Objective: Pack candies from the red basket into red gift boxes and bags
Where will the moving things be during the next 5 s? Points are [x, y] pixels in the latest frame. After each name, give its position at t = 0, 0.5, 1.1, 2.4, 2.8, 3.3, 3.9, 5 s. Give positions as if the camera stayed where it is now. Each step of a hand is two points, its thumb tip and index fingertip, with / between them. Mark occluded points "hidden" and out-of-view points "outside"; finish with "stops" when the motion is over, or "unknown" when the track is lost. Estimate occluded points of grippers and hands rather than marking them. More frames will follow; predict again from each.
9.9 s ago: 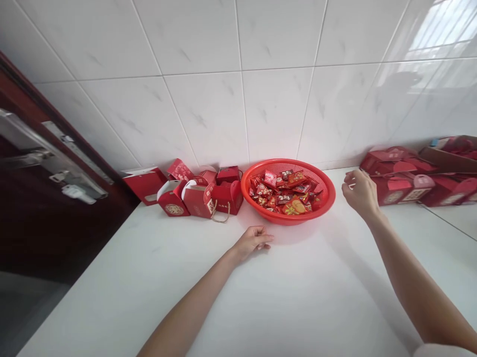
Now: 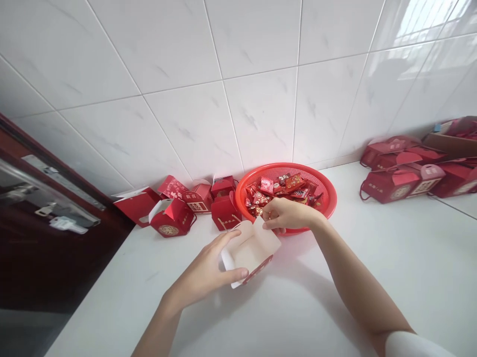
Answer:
red and gold candy packet: hidden hidden hidden [293, 217] [286, 204] [284, 199] [285, 198] [290, 192]
left hand: [248, 270]/[240, 230] [245, 256]/[244, 228] [221, 218]/[228, 218] [233, 232]/[239, 236] [234, 237]/[239, 240] [233, 234]/[237, 242] [230, 228]/[234, 238] [264, 201]/[264, 194]
right hand: [266, 228]/[274, 227] [260, 220]/[273, 221] [259, 215]/[260, 224] [300, 216]/[291, 208] [288, 197]/[289, 195] [288, 195]/[288, 194] [287, 193]/[289, 192] [290, 184]/[290, 183]

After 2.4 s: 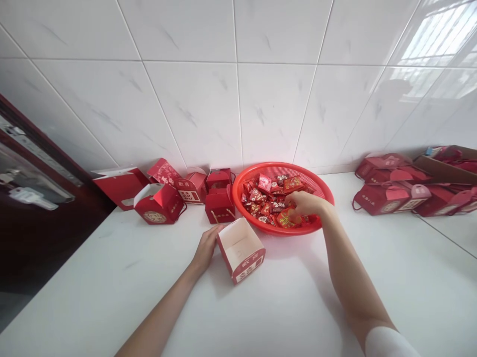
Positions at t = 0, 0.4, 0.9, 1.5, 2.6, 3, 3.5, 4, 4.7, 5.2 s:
red and gold candy packet: [287, 218] [283, 205] [281, 200] [283, 199] [288, 193] [284, 206] stops
bunch of dark red patterned candy packets: hidden hidden hidden hidden [256, 191] [274, 180] [284, 184] [287, 185] [285, 185] [282, 187]
left hand: [225, 227]/[231, 232] [226, 233]/[230, 235] [225, 229]/[227, 238] [223, 223]/[226, 233] [260, 199]/[261, 192] [280, 189]/[280, 179] [254, 217]/[258, 212] [257, 198]/[255, 197] [276, 181]/[268, 183] [281, 190]/[279, 180]
right hand: [294, 219]/[286, 210] [285, 198]/[286, 196] [285, 197]/[286, 196] [285, 194]/[287, 193] [290, 185]/[289, 184] [282, 184]/[288, 186] [288, 178]/[293, 178] [289, 178]/[288, 179] [290, 176]/[292, 180] [285, 179]/[289, 183]

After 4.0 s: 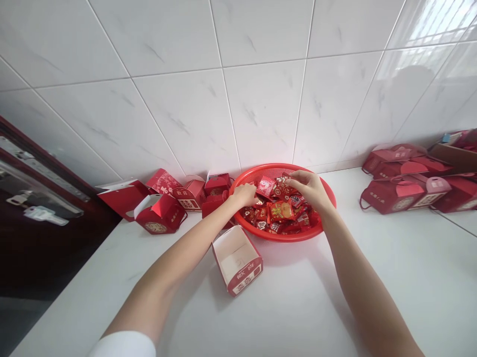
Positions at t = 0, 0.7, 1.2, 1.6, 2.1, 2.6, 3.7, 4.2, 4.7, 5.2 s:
left hand: [256, 202]/[255, 201] [272, 184]/[265, 186] [277, 194]/[276, 183] [278, 198]/[276, 181] [281, 198]/[281, 187] [267, 195]/[259, 195] [262, 210]/[262, 205] [262, 210]/[270, 202] [267, 217]/[269, 202] [273, 199]/[269, 196]
right hand: [284, 180]/[285, 181] [286, 179]/[289, 183] [280, 182]/[286, 186] [277, 185]/[280, 179] [277, 186]/[280, 186] [281, 182]/[285, 180] stops

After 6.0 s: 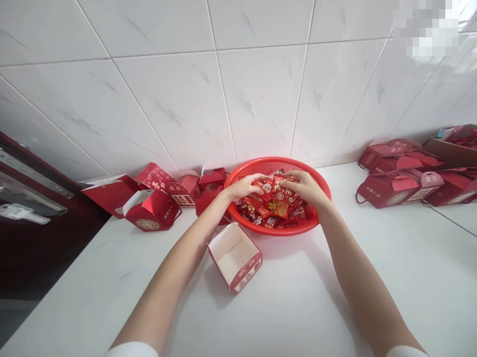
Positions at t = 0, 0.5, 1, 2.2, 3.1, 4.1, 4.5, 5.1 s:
bunch of dark red patterned candy packets: [282, 190] [283, 193] [280, 195] [246, 240] [235, 250] [223, 266] [219, 270] [212, 280]
small orange-red candy: [257, 188] [251, 200] [244, 198] [199, 261] [201, 260] [201, 264] [212, 254] [238, 255]
left hand: [267, 193]/[272, 182] [267, 209]/[270, 204] [266, 194]/[263, 191] [225, 250]/[232, 249] [214, 267]/[232, 231] [210, 272]/[225, 214] [228, 259]/[227, 198] [203, 291]/[227, 253]
right hand: [278, 181]/[279, 179] [277, 183]/[277, 183] [271, 182]/[273, 184] [239, 227]/[241, 231] [229, 227]/[230, 229] [238, 242]/[221, 245] [222, 252]/[216, 257] [252, 247]/[245, 253]

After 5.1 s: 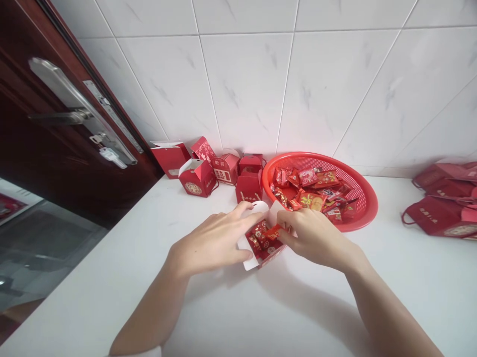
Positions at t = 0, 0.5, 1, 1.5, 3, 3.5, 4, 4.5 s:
red house-shaped gift box: [263, 241] [264, 245] [266, 241] [261, 245] [262, 243] [264, 252] [264, 255] [264, 257]
small orange-red candy: [274, 231] [272, 250] hidden hidden hidden hidden hidden hidden
left hand: [243, 250]/[264, 228] [247, 255]/[264, 234] [258, 237]/[266, 214] [265, 240]/[272, 223] [264, 239]/[259, 228] [265, 249]/[252, 235] [268, 256]/[250, 234] [266, 257]/[249, 235]
right hand: [287, 229]/[280, 232] [280, 228]/[284, 241] [287, 233]/[294, 231] [266, 248]/[280, 243] [279, 241]/[273, 237] [270, 269]/[260, 227] [270, 270]/[257, 231] [272, 277]/[255, 233]

